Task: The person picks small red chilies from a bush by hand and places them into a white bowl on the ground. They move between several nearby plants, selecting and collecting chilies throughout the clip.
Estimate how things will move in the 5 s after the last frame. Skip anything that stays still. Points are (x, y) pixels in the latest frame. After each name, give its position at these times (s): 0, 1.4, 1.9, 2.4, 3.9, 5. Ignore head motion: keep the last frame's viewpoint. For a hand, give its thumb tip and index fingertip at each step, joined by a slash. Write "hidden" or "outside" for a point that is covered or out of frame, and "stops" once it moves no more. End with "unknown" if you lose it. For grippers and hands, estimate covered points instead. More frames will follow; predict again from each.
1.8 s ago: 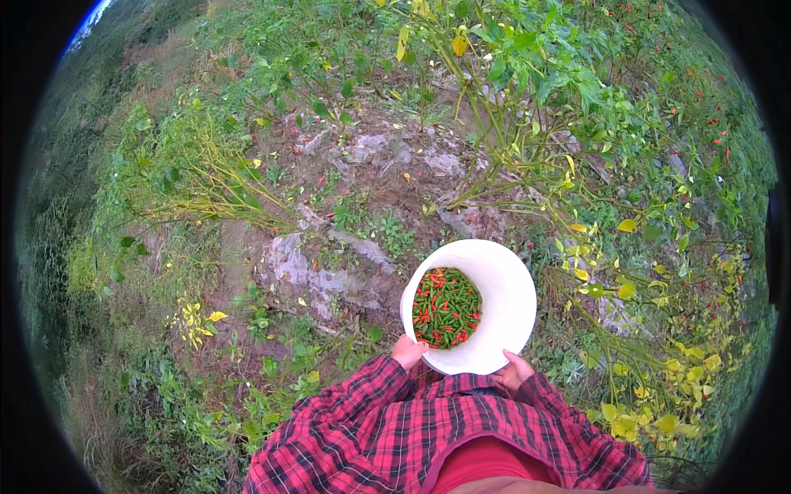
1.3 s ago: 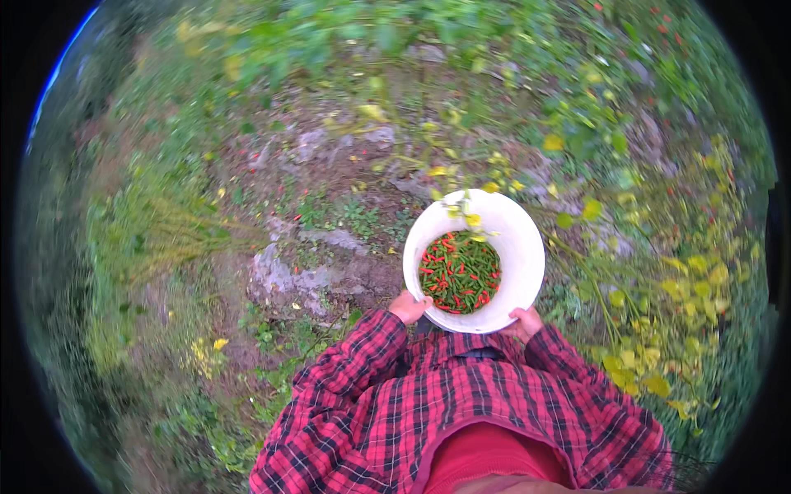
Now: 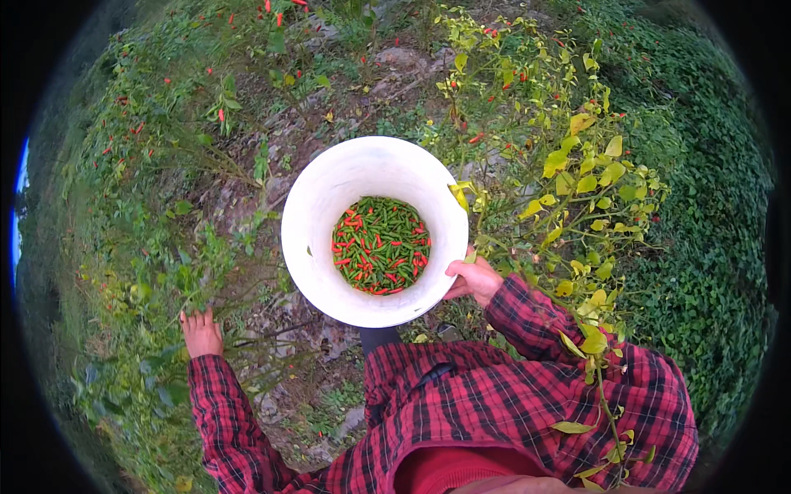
white plastic bucket of chilies: (374, 232) (366, 82) (453, 63) (464, 95) (519, 22) (519, 22)
yellow-leaved chili branch: hidden hidden hidden hidden (559, 108) (535, 97)
left hand: (214, 325)/(205, 309) (273, 173)/(266, 204) (404, 60)/(403, 73) (449, 93)/(447, 100) (534, 28)/(536, 33) (545, 68)/(551, 70)
right hand: (447, 268)/(441, 254) (412, 102)/(420, 110) (493, 72)/(502, 96) (454, 121)/(459, 149) (511, 124)/(514, 129) (558, 79)/(569, 90)

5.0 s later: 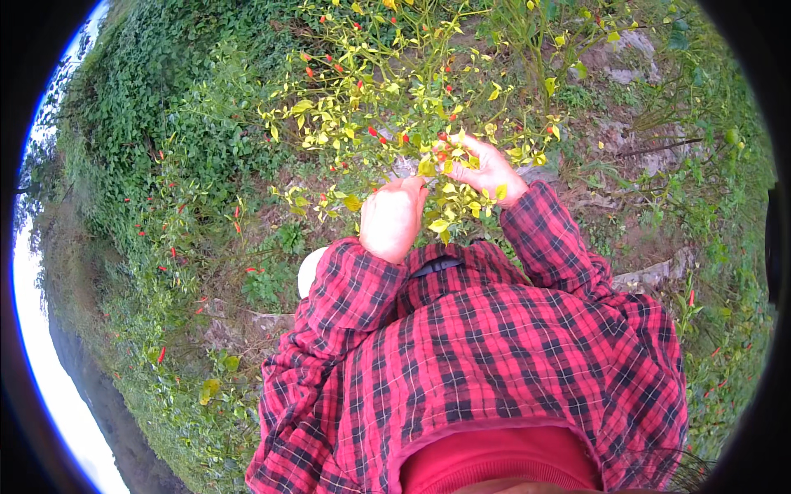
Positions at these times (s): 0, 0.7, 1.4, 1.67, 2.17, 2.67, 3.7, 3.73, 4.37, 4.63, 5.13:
handful of small red chilies: hidden hidden hidden (385, 207) hidden hidden hidden hidden hidden hidden (421, 140)
yellow-leaved chili branch: (447, 185) (452, 197) (479, 207) (480, 220) (497, 263) (497, 264) (507, 263) (507, 263) (507, 257) (499, 266) (505, 278)
left hand: (419, 189)/(417, 181) (433, 174)/(430, 163) (333, 184)/(347, 194) (382, 182)/(390, 188) (414, 163)/(400, 160) (429, 145)/(429, 161) (414, 163)/(404, 166) (407, 157)/(400, 161) (380, 140)/(366, 144) (369, 141)/(363, 149) (413, 109)/(425, 125)
right hand: (443, 166)/(436, 146) (440, 176)/(435, 160) (479, 176)/(474, 164) (486, 200)/(476, 188) (500, 255)/(488, 234) (503, 259)/(491, 239) (515, 257)/(504, 238) (515, 257)/(504, 237) (517, 255)/(505, 235) (504, 264)/(493, 245) (508, 280)/(500, 259)

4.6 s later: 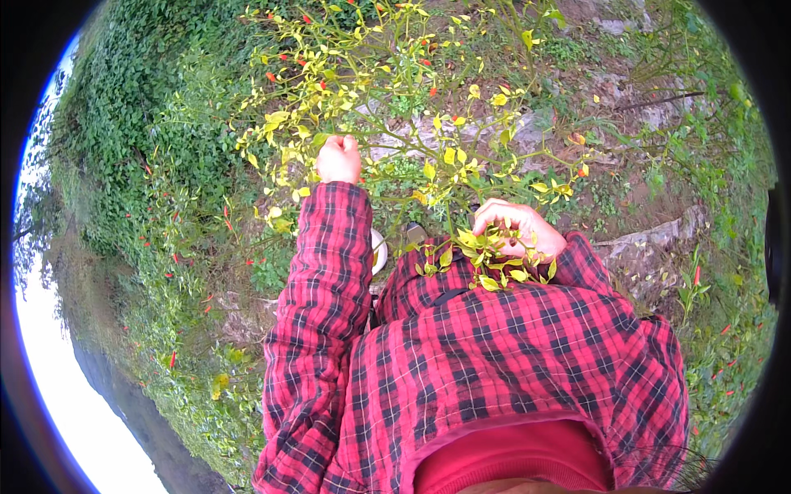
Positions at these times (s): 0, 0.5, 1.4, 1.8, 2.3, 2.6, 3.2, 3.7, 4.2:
handful of small red chilies: hidden (396, 134) (437, 121) (452, 117) hidden hidden hidden (415, 240) hidden
yellow-leaved chili branch: (492, 251) (497, 264) (522, 273) (521, 267) (519, 264) (518, 258) (555, 128) (596, 133) (573, 136)
left hand: (352, 134)/(348, 143) (383, 103)/(398, 118) (475, 123)/(474, 122) (453, 95)/(459, 103) (476, 129)/(466, 127) (465, 130)/(454, 130) (257, 205)/(266, 193) (414, 217)/(424, 210) (489, 159)/(484, 156)
right hand: (495, 251)/(481, 234) (496, 270)/(488, 248) (537, 287)/(529, 279) (536, 277)/(528, 270) (534, 271)/(526, 265) (529, 267)/(522, 261) (563, 111)/(547, 96) (615, 113)/(608, 99) (613, 144)/(600, 129)

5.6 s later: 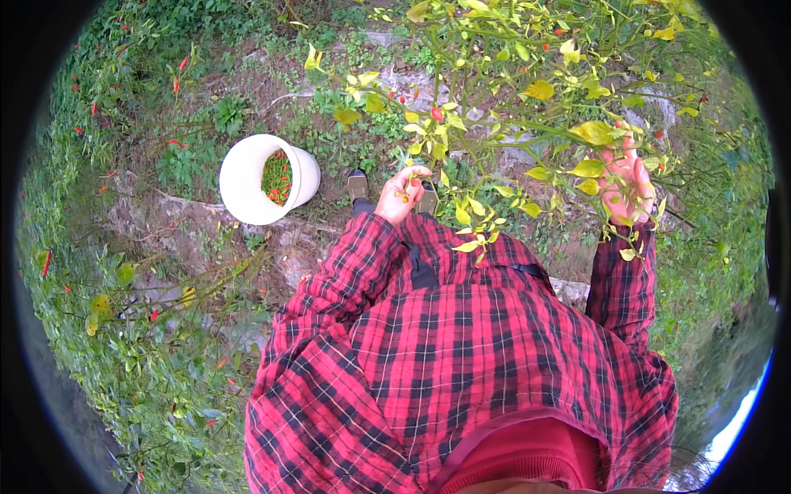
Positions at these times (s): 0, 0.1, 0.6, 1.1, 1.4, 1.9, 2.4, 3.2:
handful of small red chilies: hidden hidden hidden hidden (414, 235) hidden hidden (419, 252)
yellow-leaved chili branch: (591, 154) (574, 166) stops
left hand: (419, 179)/(429, 171) (418, 189)/(428, 175) (442, 197)/(453, 181) (414, 209)/(422, 200) (413, 201)/(430, 199) (427, 211)/(430, 211) (423, 239)/(427, 246) (423, 221)/(431, 236)
right hand: (635, 160)/(613, 127) (633, 168)/(607, 130) (464, 175)/(454, 181) (427, 167)/(432, 177) (426, 163)/(434, 175) (421, 168)/(428, 179) (423, 182)/(429, 190) (428, 174)/(435, 182)

